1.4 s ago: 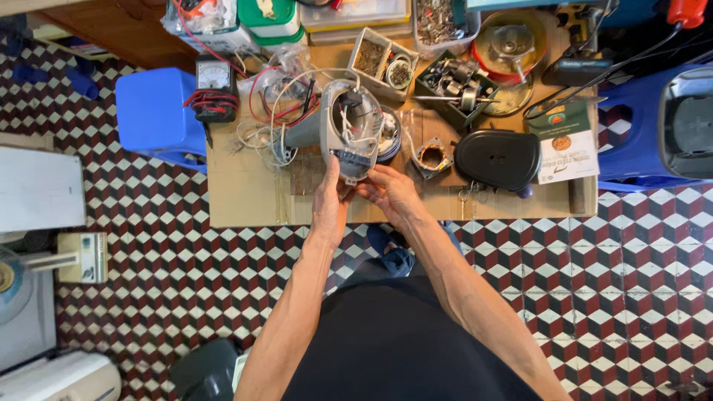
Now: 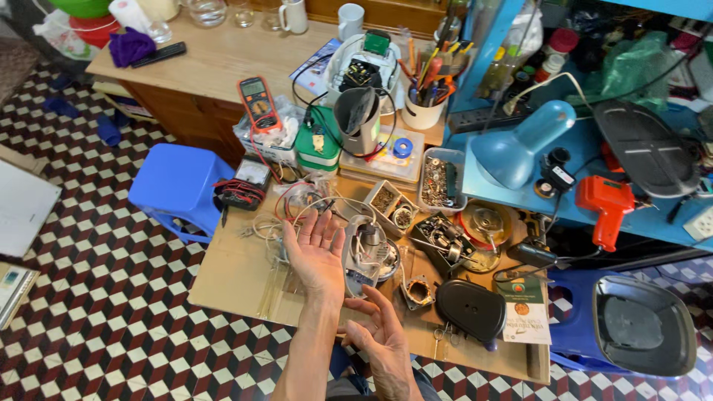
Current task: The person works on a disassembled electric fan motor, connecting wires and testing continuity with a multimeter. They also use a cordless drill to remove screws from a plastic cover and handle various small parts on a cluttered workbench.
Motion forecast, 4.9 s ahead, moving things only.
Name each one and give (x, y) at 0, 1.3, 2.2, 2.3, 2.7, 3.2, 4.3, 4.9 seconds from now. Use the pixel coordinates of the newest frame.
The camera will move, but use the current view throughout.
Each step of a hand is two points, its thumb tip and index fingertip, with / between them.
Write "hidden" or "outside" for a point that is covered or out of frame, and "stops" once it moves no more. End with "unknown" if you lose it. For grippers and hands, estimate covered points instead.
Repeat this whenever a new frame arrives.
black analog multimeter: (247, 184) (247, 184) (247, 184) (247, 184) (247, 184) (247, 184) (264, 192) (239, 169)
black test probe with lead: (224, 215) (224, 215) (224, 215) (224, 215) (224, 215) (224, 215) (224, 215) (193, 220)
left hand: (284, 227)/(314, 213) (216, 281)/(243, 272) (200, 220)/(205, 205) (197, 214)/(201, 197) (194, 205)/(218, 193) (218, 218)/(240, 215) (265, 184)/(257, 184) (250, 190)/(238, 186)
right hand: (351, 325)/(364, 288) (286, 341)/(302, 311) (266, 271)/(283, 264) (261, 268)/(276, 258) (232, 269)/(238, 262) (236, 312)/(242, 311) (274, 256)/(282, 253) (279, 258)/(287, 256)

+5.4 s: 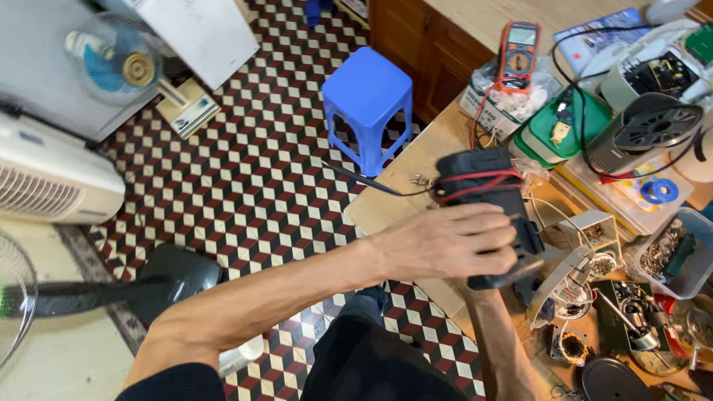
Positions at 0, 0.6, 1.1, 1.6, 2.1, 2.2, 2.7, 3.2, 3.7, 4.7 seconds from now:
gray plastic fan stand with wiring: (559, 285) (559, 285) (559, 285) (559, 285) (559, 285) (559, 285) (559, 285) (559, 285) (559, 285) (488, 223)
black analog multimeter: (488, 212) (335, 233) (259, 249) (252, 190) (342, 183) (353, 185) stops
red test probe with lead: (477, 178) (410, 312) outside (374, 350) outside outside outside (439, 318) (540, 388) (559, 345)
black test probe with lead: (362, 179) hidden hidden hidden (370, 354) (381, 391) outside (467, 397) (489, 389) (534, 298)
left hand: (481, 254)/(501, 255) (304, 207)/(318, 202) (264, 257)/(244, 215) (234, 187)/(232, 174) (330, 172)/(333, 167) (340, 174)/(340, 167) (434, 348)/(413, 391) (435, 346)/(421, 346) outside (479, 254)/(472, 237)
right hand: (449, 215)/(442, 203) (425, 329)/(425, 292) (408, 323)/(404, 298) (408, 339)/(413, 335) outside outside outside outside (543, 378)/(524, 360) (545, 334)/(533, 319)

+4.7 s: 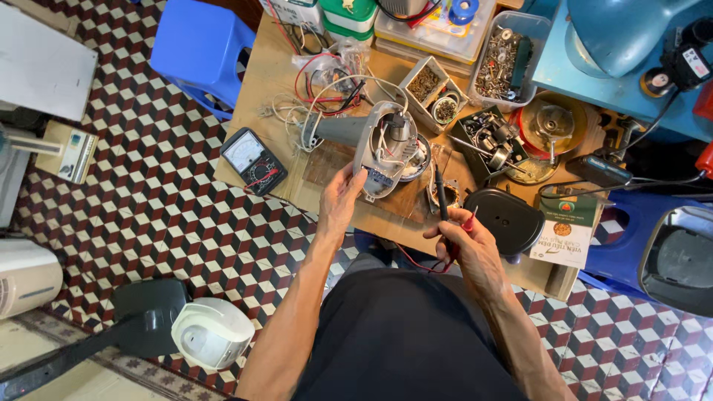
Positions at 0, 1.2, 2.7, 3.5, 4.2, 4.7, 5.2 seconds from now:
red test probe with lead: (463, 231) (425, 229) (420, 204) stops
black test probe with lead: (441, 196) (379, 215) (377, 208) (392, 221) (396, 223) stops
left hand: (361, 176)/(361, 163) (375, 198)/(376, 188) (382, 197)/(376, 190) (388, 192)/(387, 189) stops
right hand: (447, 226)/(439, 216) (412, 232)/(403, 234) (410, 191)/(397, 184) stops

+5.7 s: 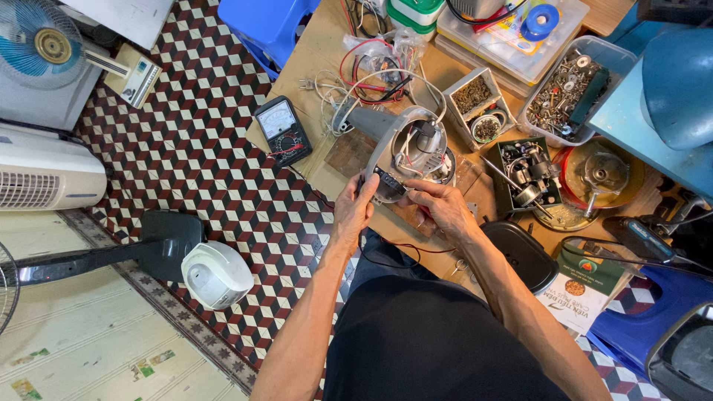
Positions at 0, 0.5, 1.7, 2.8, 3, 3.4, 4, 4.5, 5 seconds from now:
left hand: (373, 178)/(373, 172) (373, 179)/(381, 174) (368, 182)/(370, 183) (370, 180)/(379, 187) (369, 184)/(375, 183) (376, 182)/(383, 184) (372, 182)/(380, 179) (373, 181)/(382, 178) (373, 181)/(383, 185)

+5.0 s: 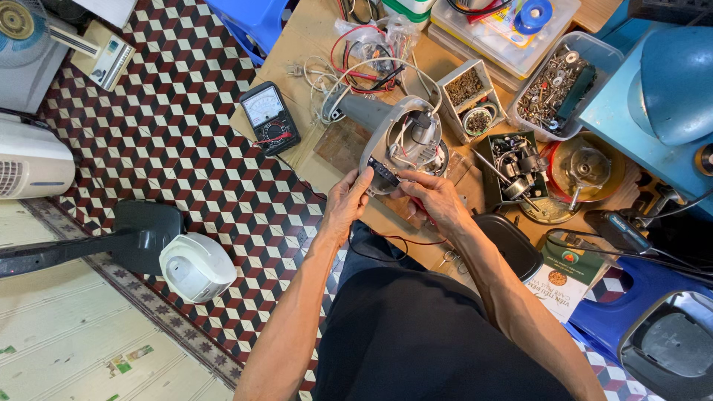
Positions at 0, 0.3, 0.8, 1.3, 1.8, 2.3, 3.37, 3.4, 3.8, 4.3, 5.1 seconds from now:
black test probe with lead: hidden hidden hidden (397, 226) (395, 225) (358, 193) (359, 204) (365, 206) (392, 221) (400, 223) (404, 213)
left hand: (367, 172)/(376, 176) (367, 172)/(374, 171) (368, 172)/(376, 172) (392, 191)/(402, 189) (398, 185)/(401, 188) (381, 189)/(379, 179) (363, 201)/(377, 206) (364, 205)/(382, 209) (395, 183)/(399, 190) (397, 186)/(401, 198) (396, 179)/(411, 192)

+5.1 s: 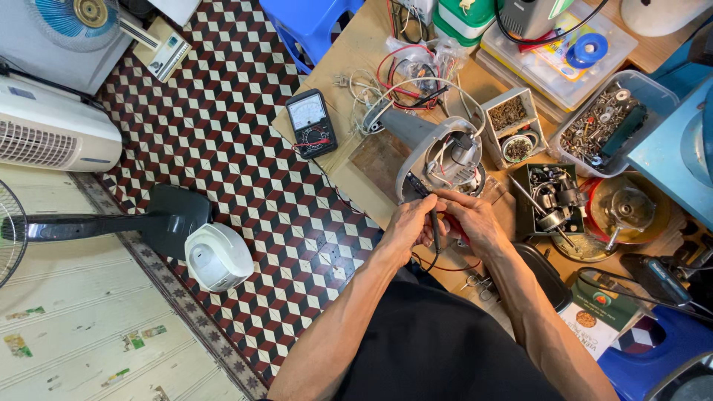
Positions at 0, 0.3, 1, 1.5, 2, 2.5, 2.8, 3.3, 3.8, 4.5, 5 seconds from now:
black test probe with lead: (435, 228) (437, 232) (394, 190) (394, 193) (393, 192) (393, 192) (394, 191) (393, 189) (394, 191) (395, 192) hidden
left hand: (431, 193)/(443, 209) (435, 196)/(447, 210) (408, 183)/(414, 186) (406, 182)/(414, 187) (407, 182)/(414, 186) (408, 183)/(414, 183) (408, 183)/(415, 182) (407, 182)/(414, 182) (406, 180)/(414, 181) (410, 179)/(418, 186) (399, 181)/(408, 184)

